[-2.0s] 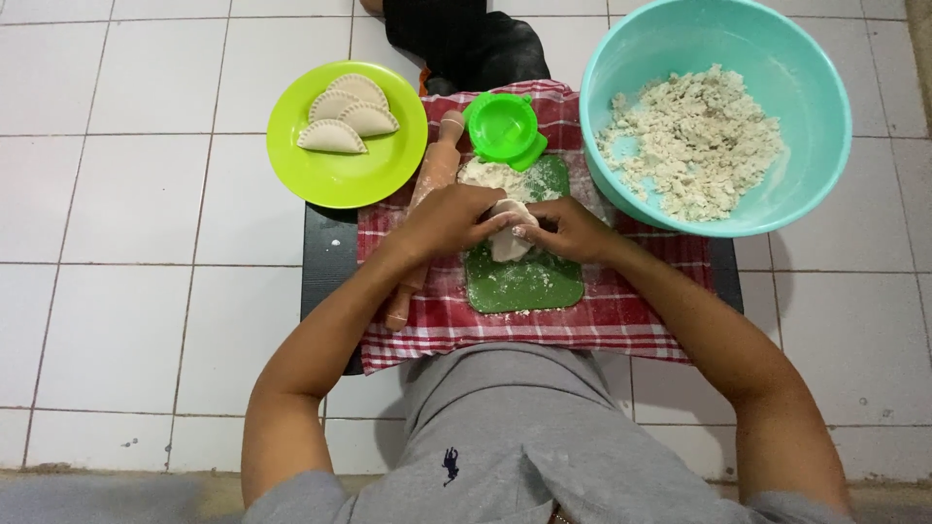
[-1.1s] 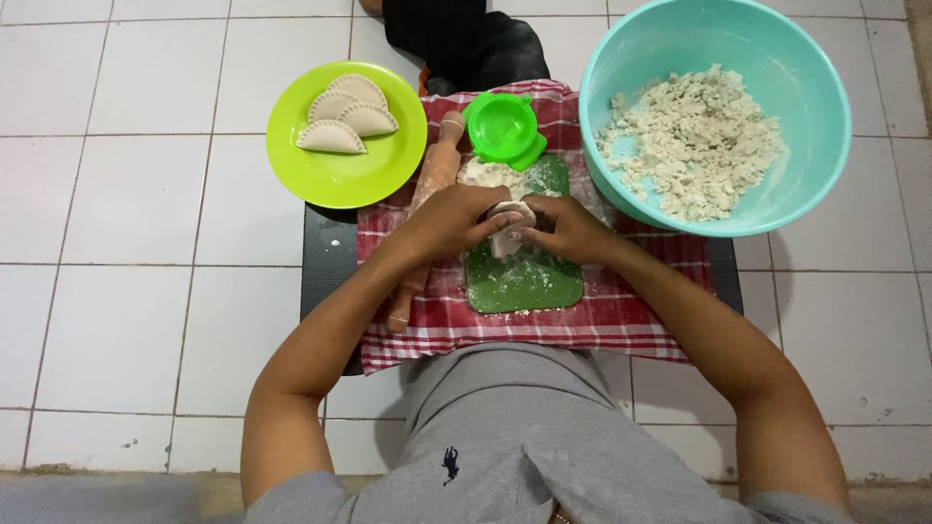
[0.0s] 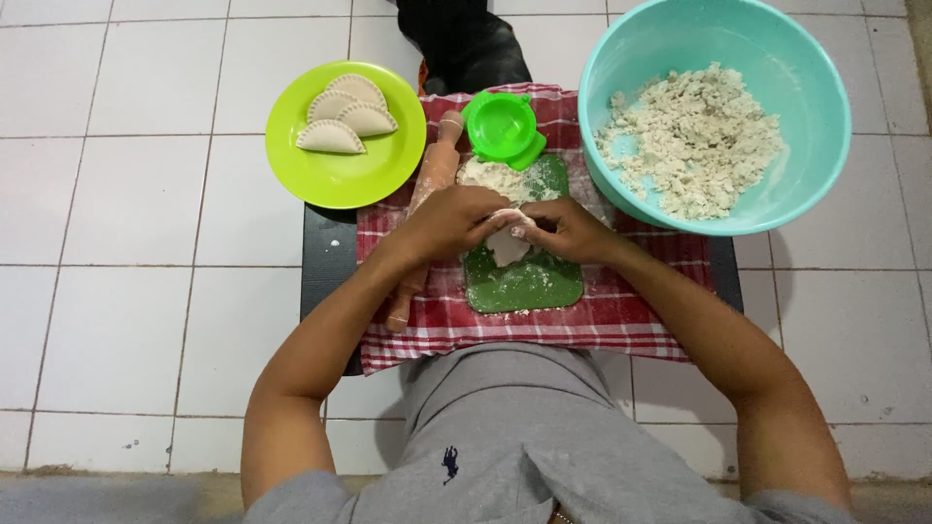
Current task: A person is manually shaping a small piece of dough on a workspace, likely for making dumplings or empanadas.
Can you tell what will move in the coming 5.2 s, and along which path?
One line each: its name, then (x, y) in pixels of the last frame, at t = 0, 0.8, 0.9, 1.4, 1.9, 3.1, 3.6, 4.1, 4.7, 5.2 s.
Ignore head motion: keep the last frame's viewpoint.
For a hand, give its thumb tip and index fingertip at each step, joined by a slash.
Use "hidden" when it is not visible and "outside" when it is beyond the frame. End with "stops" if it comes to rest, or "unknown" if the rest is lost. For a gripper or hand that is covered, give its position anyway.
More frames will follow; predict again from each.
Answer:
small piece of white dough: (510, 236) (511, 235) (512, 236) (514, 235) (518, 222) (523, 227) (522, 217) (525, 225) (522, 218) (521, 216)
left hand: (512, 215)/(506, 221) (508, 207)/(489, 229) (512, 214)/(493, 232) (512, 227)/(499, 228) (510, 212)/(507, 214) (510, 221)/(510, 215) (514, 216)/(517, 198) (503, 198)/(498, 199) (506, 220)/(513, 210) (510, 219)/(508, 206)
right hand: (511, 218)/(517, 237) (513, 220)/(512, 232) (515, 218)/(512, 231) (516, 221)/(514, 232) (521, 224)/(506, 223) (529, 212)/(517, 230) (526, 209)/(523, 226) (526, 218)/(520, 228) (525, 214)/(519, 223) (531, 203)/(514, 215)

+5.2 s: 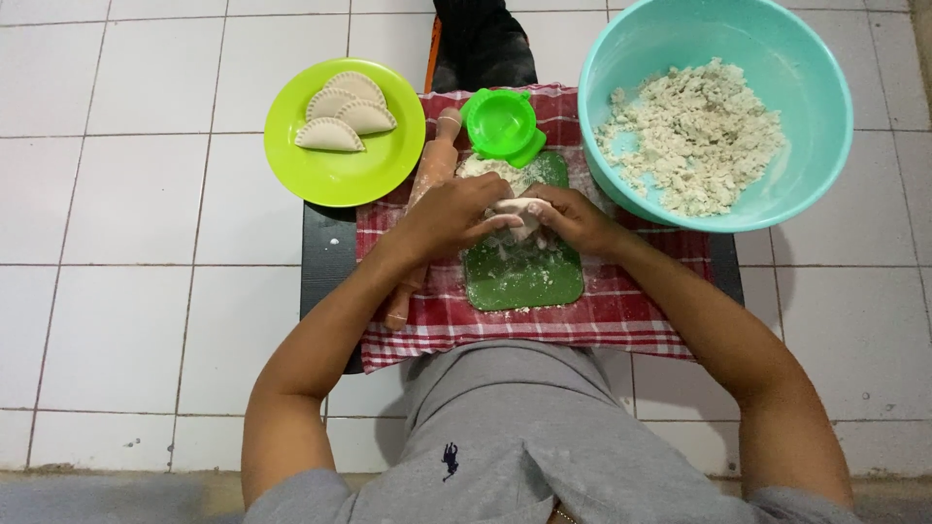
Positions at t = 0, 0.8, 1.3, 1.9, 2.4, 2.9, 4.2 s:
small piece of white dough: (521, 214) (515, 211) (516, 211) (511, 213) (506, 217) (511, 245) (508, 242)
left hand: (510, 218)/(508, 204) (498, 208)/(501, 200) (511, 210)/(502, 208) (505, 217)/(504, 206) (507, 212)/(510, 204) (496, 250)/(503, 233) (507, 256)/(509, 223)
right hand: (531, 201)/(514, 213) (533, 192)/(520, 213) (522, 214)/(514, 205) (527, 211)/(515, 209) (520, 214)/(513, 208) (522, 234)/(516, 227) (517, 242)/(510, 231)

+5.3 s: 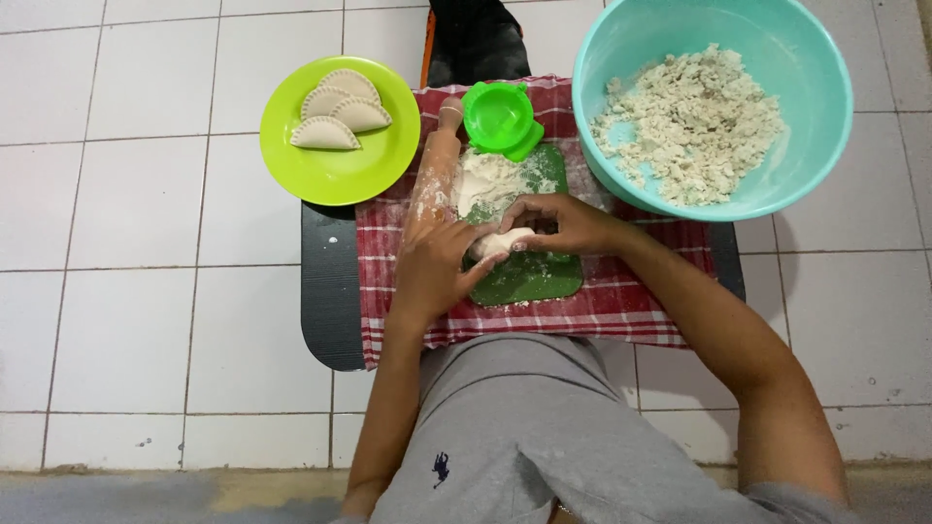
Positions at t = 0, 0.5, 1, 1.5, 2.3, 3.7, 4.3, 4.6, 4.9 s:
small piece of white dough: (502, 242) (519, 217) (519, 200) (517, 208) (507, 211) (509, 204) stops
left hand: (498, 260)/(496, 227) (501, 227)/(505, 216) (509, 218)/(504, 201) (500, 217)/(503, 204) (501, 223)/(508, 203) (501, 207)/(495, 200) (498, 219)/(505, 204) stops
right hand: (511, 241)/(503, 227) (519, 220)/(517, 205) (521, 207)/(515, 199) (526, 205)/(515, 200) (516, 213)/(512, 216) (520, 204)/(513, 204) (520, 206)/(513, 201) (518, 208)/(513, 213) (517, 202)/(512, 212)

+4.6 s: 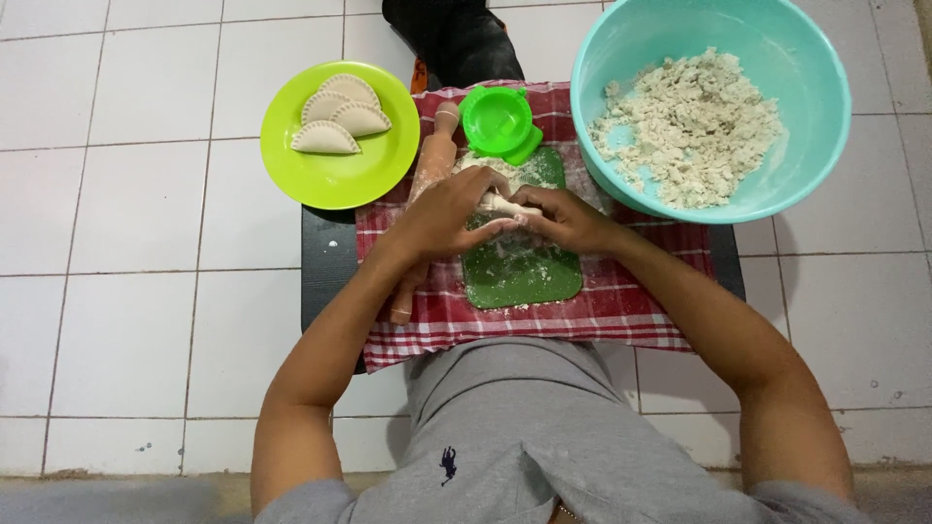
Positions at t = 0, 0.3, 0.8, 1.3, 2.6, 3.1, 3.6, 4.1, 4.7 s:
left hand: (507, 224)/(509, 196) (505, 219)/(505, 200) (503, 216)/(498, 198) (507, 228)/(507, 202) (501, 206)/(489, 199) (505, 218)/(506, 186) (503, 202)/(500, 189) (502, 217)/(497, 203) (500, 201)/(496, 197)

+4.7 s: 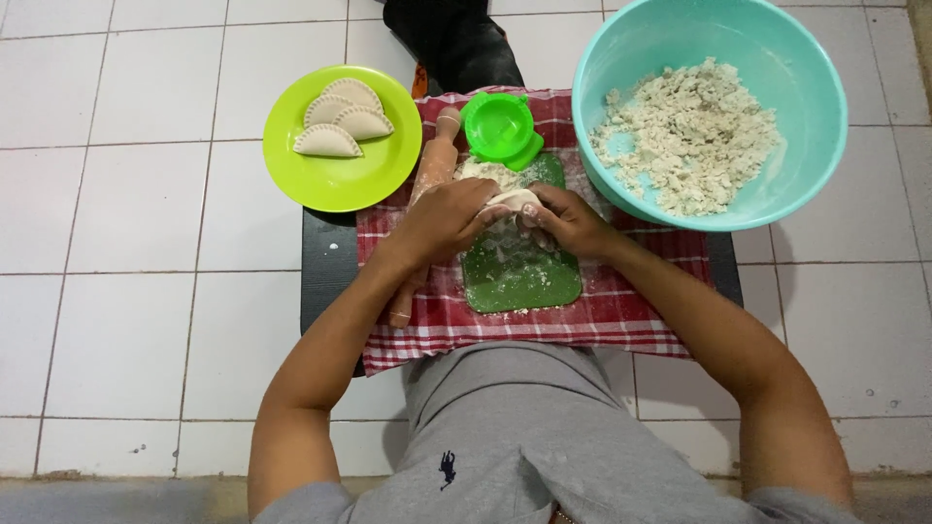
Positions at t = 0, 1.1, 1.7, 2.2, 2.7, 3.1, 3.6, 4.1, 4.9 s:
small piece of white dough: (514, 201) (509, 213) (511, 221) (509, 225) (506, 219) (511, 222) (510, 216) stops
left hand: (502, 206)/(498, 202) (500, 230)/(500, 196) (514, 236)/(493, 203) (508, 221)/(494, 215) (514, 231)/(502, 211) (505, 231)/(516, 215) (511, 224)/(498, 212) (499, 215)/(501, 204) (498, 220)/(502, 206)
right hand: (526, 200)/(519, 219) (522, 207)/(508, 191) (515, 223)/(507, 221) (507, 243)/(513, 222) (515, 226)/(512, 230) (509, 235)/(511, 227) (515, 228)/(507, 231) (517, 231)/(506, 232) (512, 220)/(525, 224)

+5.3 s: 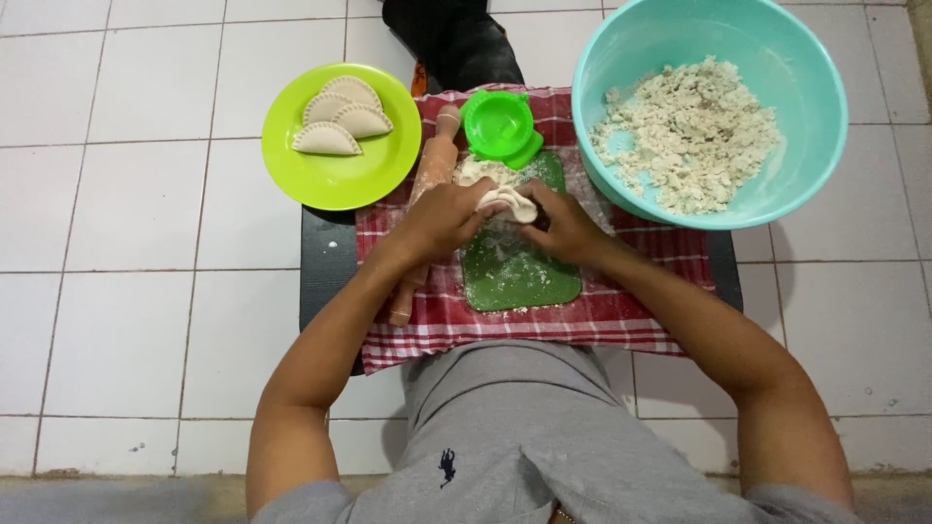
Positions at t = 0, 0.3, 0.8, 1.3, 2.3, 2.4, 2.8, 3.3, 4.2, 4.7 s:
left hand: (492, 209)/(495, 196) (509, 229)/(504, 186) (496, 220)/(505, 195) (508, 226)/(506, 200) (503, 223)/(507, 204) (506, 226)/(506, 202) (499, 215)/(499, 207) (502, 217)/(499, 211) (504, 211)/(499, 200) (497, 219)/(500, 195)
right hand: (507, 219)/(508, 203) (519, 208)/(508, 209) (510, 225)/(507, 208) (521, 210)/(510, 211) (521, 207)/(510, 205) (524, 205)/(510, 209) (518, 208)/(507, 210) (517, 205)/(514, 218) (506, 226)/(505, 213) (520, 220)/(503, 207)

